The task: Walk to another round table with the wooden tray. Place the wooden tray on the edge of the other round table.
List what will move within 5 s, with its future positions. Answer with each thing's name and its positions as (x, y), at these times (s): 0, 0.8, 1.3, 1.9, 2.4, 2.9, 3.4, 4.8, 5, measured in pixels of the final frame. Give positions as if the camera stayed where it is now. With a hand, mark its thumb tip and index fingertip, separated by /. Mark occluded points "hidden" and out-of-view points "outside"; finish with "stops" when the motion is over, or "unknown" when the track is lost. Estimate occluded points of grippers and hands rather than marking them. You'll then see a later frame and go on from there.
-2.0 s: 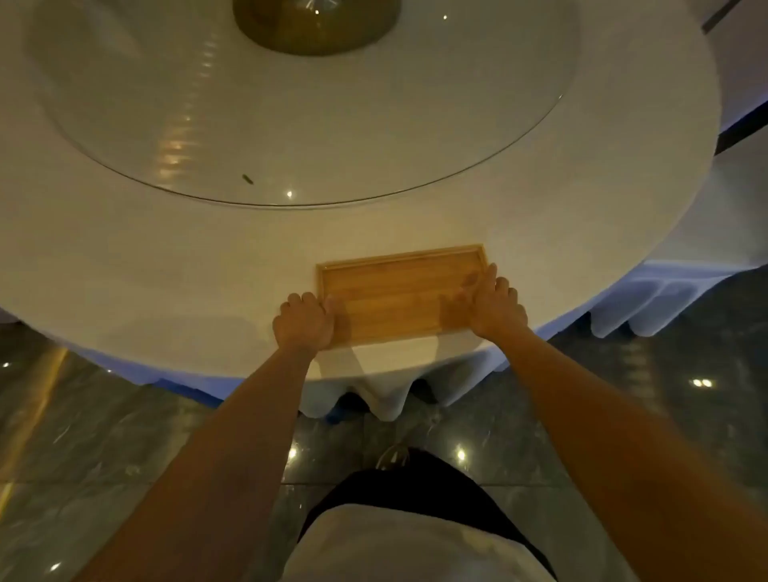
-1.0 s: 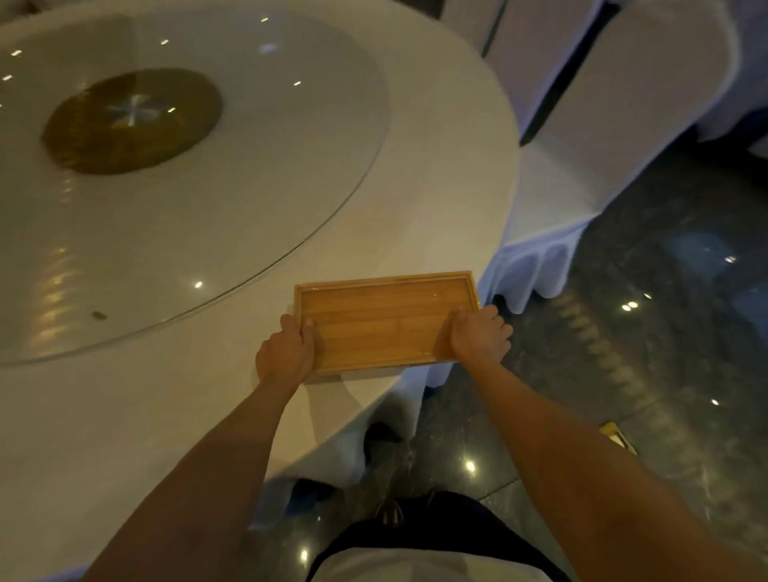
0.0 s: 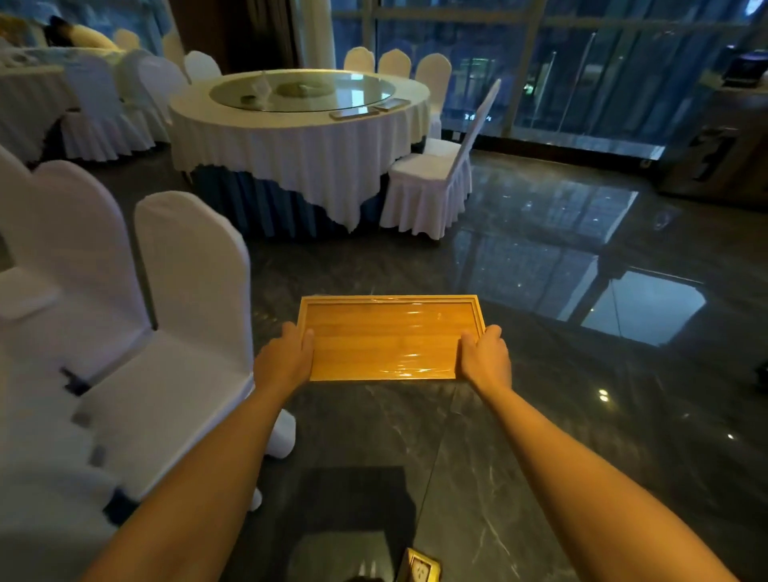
rectangular wooden tray: (390, 337) (426, 174) (411, 127) (373, 104) (356, 109) (354, 117) (352, 118) stops
left hand: (309, 327)/(294, 337) (387, 163)/(379, 174) (381, 118)/(376, 126) (349, 97)/(345, 105) (335, 101)/(331, 110) (333, 109)/(329, 116) (331, 111)/(329, 119) (377, 101)/(372, 106) (377, 105)/(373, 113)
right hand: (469, 328)/(480, 334) (464, 169)/(470, 175) (439, 120)/(442, 126) (396, 96)/(398, 101) (377, 100)/(379, 107) (372, 107)/(375, 112) (371, 106)/(375, 112) (401, 92)/(405, 95) (401, 94)/(405, 98)

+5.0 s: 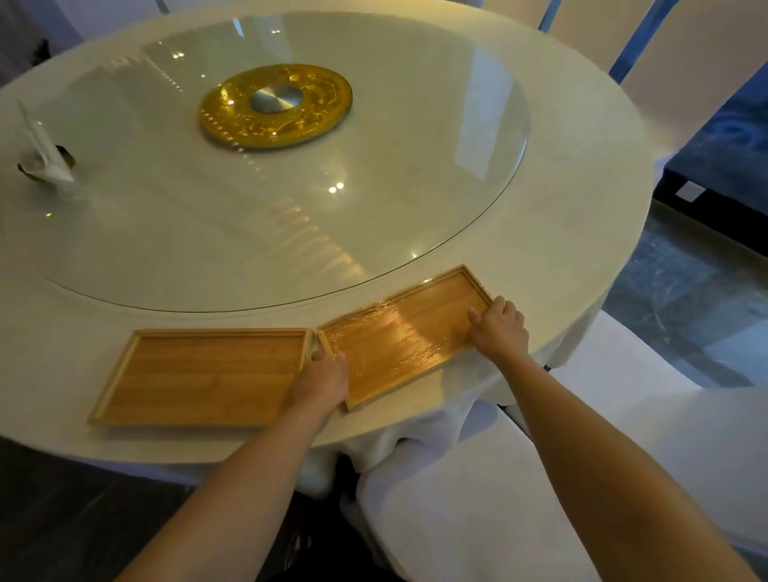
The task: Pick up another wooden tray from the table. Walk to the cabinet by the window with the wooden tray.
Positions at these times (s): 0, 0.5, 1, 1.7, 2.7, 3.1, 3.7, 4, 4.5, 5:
rectangular wooden tray: (407, 336) (409, 334) (364, 325) (217, 361) (213, 368) (218, 367) (220, 369) (240, 367) (415, 510) hidden
left hand: (337, 351)/(322, 363) (344, 345)/(316, 344) (282, 325)/(264, 325) (130, 362)/(117, 363) (128, 362)/(119, 359) (129, 362)/(129, 368) (137, 358)/(150, 368) (156, 346)/(170, 351) (325, 436)/(327, 446) outside
right hand: (471, 307)/(496, 303) (479, 312)/(502, 315) (445, 317)/(470, 328) (284, 353)/(319, 358) (275, 368)/(313, 373) (272, 373)/(308, 378) (275, 371)/(291, 382) (299, 377)/(323, 380) outside unknown

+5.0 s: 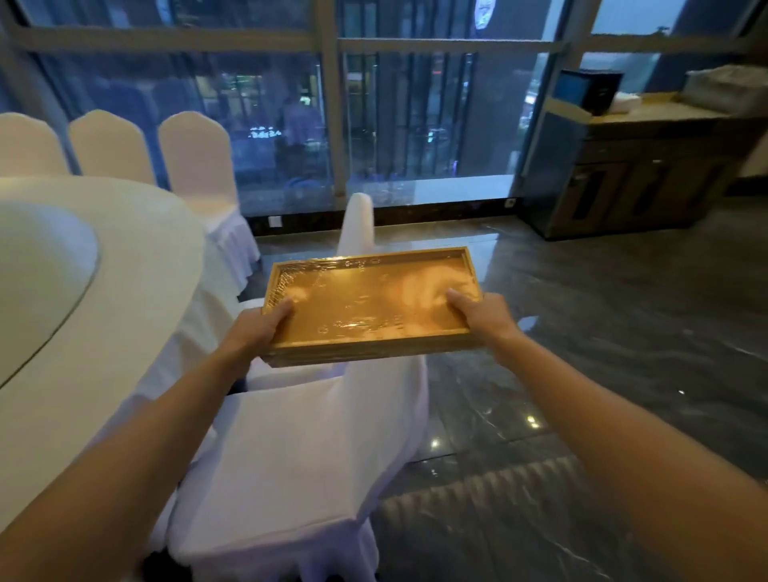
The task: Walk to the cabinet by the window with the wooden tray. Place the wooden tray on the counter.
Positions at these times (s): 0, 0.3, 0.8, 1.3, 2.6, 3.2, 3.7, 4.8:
rectangular wooden tray: (373, 301) (469, 271) (544, 190) (582, 158) (654, 110) (668, 101) (662, 94) (640, 101)
left hand: (291, 294)/(289, 314) (400, 254)/(388, 275) (497, 177)/(489, 196) (548, 147)/(539, 162) (632, 103)/(624, 112) (648, 96)/(641, 104) (644, 91)/(638, 98) (629, 99)/(623, 106)
right hand: (446, 288)/(453, 307) (537, 269)/(539, 288) (596, 189)/(595, 208) (621, 157)/(619, 170) (680, 109)/(678, 119) (690, 97)/(689, 105) (682, 89)/(681, 96) (653, 98)/(653, 103)

